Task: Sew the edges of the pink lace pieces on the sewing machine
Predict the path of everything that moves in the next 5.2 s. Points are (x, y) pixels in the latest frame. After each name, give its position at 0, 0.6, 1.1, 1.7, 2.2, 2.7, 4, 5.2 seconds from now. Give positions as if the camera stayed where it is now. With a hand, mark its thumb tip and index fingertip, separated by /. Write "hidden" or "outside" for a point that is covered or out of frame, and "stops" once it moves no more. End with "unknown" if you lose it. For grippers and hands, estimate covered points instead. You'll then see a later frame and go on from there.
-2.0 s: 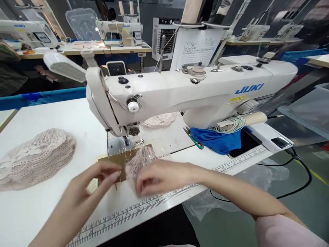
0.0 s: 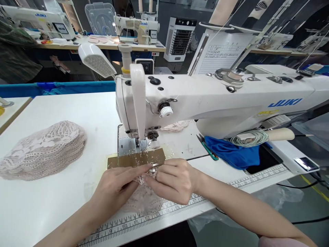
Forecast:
pink lace piece: (144, 193) (145, 192) (153, 182) (150, 174) (149, 172) (148, 171) (143, 149) (141, 160)
left hand: (138, 175)/(148, 168) (138, 168)/(134, 171) (138, 172)/(143, 159) (137, 164)/(142, 151) (139, 162)/(142, 150) (138, 160)/(141, 149) unknown
right hand: (150, 177)/(151, 182) (142, 162)/(141, 166) (145, 147)/(145, 148) (144, 154)/(145, 152) (144, 153)/(147, 152) (145, 152)/(147, 151) (152, 147)/(148, 148) (153, 164)/(149, 169)

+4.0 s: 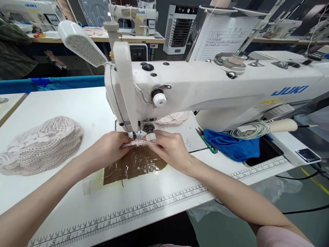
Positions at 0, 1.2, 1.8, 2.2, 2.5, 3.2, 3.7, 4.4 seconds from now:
pink lace piece: (140, 143) (138, 154) (137, 148) (137, 146) (136, 144) (136, 145) (136, 139) (134, 137)
right hand: (148, 140)/(145, 142) (150, 158)/(146, 163) (148, 148)/(143, 153) (147, 147)/(142, 151) (142, 144)/(140, 146) (147, 152)/(141, 156) (144, 144)/(139, 148) (140, 153)/(137, 150)

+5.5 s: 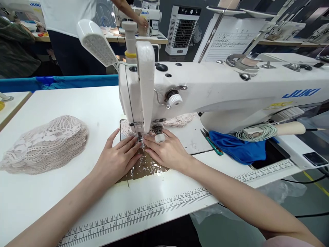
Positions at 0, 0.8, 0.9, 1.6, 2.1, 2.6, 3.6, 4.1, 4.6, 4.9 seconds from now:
pink lace piece: (133, 133) (136, 160) (137, 164) (143, 165) (143, 164) (144, 158) (144, 156) (142, 153) (140, 149) (138, 144)
left hand: (139, 154)/(143, 144) (130, 151)/(135, 146) (132, 151)/(137, 146) (140, 157)/(145, 146) (140, 156)/(145, 145) (143, 171)/(145, 156) (136, 163)/(147, 152) (136, 159)/(145, 149) (137, 160)/(143, 151) (137, 157)/(142, 147)
right hand: (146, 148)/(145, 144) (143, 159)/(141, 159) (147, 154)/(144, 155) (150, 151)/(147, 147) (150, 150)/(147, 145) (149, 160)/(146, 154) (151, 155)/(147, 158) (152, 150)/(146, 154) (150, 154)/(145, 153) (150, 150)/(144, 150)

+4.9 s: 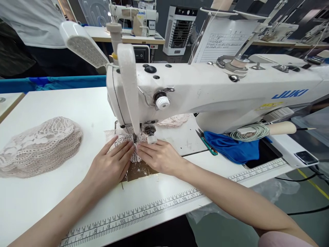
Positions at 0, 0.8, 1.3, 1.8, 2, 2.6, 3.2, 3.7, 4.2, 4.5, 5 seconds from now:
pink lace piece: (133, 145) (130, 138) (129, 138) (125, 135) (123, 133) (121, 128) (134, 191) (143, 191) (146, 191) stops
left hand: (131, 159)/(137, 149) (134, 160)/(137, 148) (133, 162)/(136, 152) (132, 156)/(136, 147) (132, 153)/(136, 144) (125, 146)/(126, 136) (128, 159)/(122, 157) (129, 159)/(128, 160) (129, 163)/(130, 163) (130, 165)/(130, 166) (129, 165)/(129, 168)
right hand: (144, 151)/(139, 152) (140, 154)/(139, 151) (147, 153)/(139, 152) (146, 148)/(139, 147) (146, 147)/(139, 144) (150, 145)/(141, 145) (150, 169)/(146, 178) (138, 161)/(135, 149) (141, 160)/(137, 161) (142, 161)/(137, 160) (142, 164)/(135, 164)

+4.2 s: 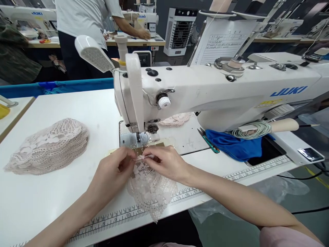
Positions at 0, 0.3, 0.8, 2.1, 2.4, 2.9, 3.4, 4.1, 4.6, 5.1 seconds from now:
pink lace piece: (151, 185) (150, 185) (151, 186) (158, 174) (157, 167) (156, 163) (155, 162) (150, 156) (151, 148) (151, 144)
left hand: (134, 160)/(135, 160) (135, 161)/(135, 162) (134, 162)/(134, 164) (137, 161)/(145, 155) (140, 159)/(145, 149) (141, 158)/(144, 147) (141, 157)/(143, 148) (137, 158)/(141, 148) (139, 141)/(140, 148) (136, 158)/(142, 150)
right hand: (145, 157)/(141, 158) (146, 158)/(141, 157) (146, 161)/(139, 160) (149, 146)/(143, 148) (144, 150)/(141, 143) (145, 147)/(143, 143) (146, 146)/(143, 142) (145, 161)/(147, 153) (148, 144)/(146, 143) (148, 151)/(145, 155)

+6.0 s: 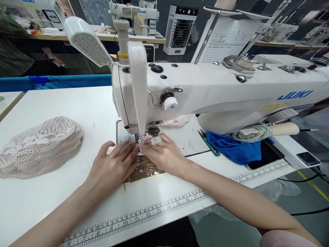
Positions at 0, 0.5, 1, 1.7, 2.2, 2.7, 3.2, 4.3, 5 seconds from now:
pink lace piece: (155, 145) (155, 142) (154, 144) (153, 140) (151, 157) (146, 158) (137, 158) (128, 146) (126, 145)
left hand: (138, 159)/(141, 147) (137, 163)/(143, 154) (137, 160)/(139, 151) (137, 156)/(139, 146) (144, 165)/(146, 151) (141, 164)/(144, 152) (127, 154)/(124, 149) (137, 156)/(134, 144) (135, 165)/(142, 149)
right hand: (147, 149)/(142, 151) (143, 157)/(140, 152) (143, 155)/(141, 150) (144, 149)/(141, 147) (150, 140)/(147, 140) (151, 142)/(144, 138) (156, 141)/(147, 144) (150, 148)/(143, 146) (152, 148)/(144, 145)

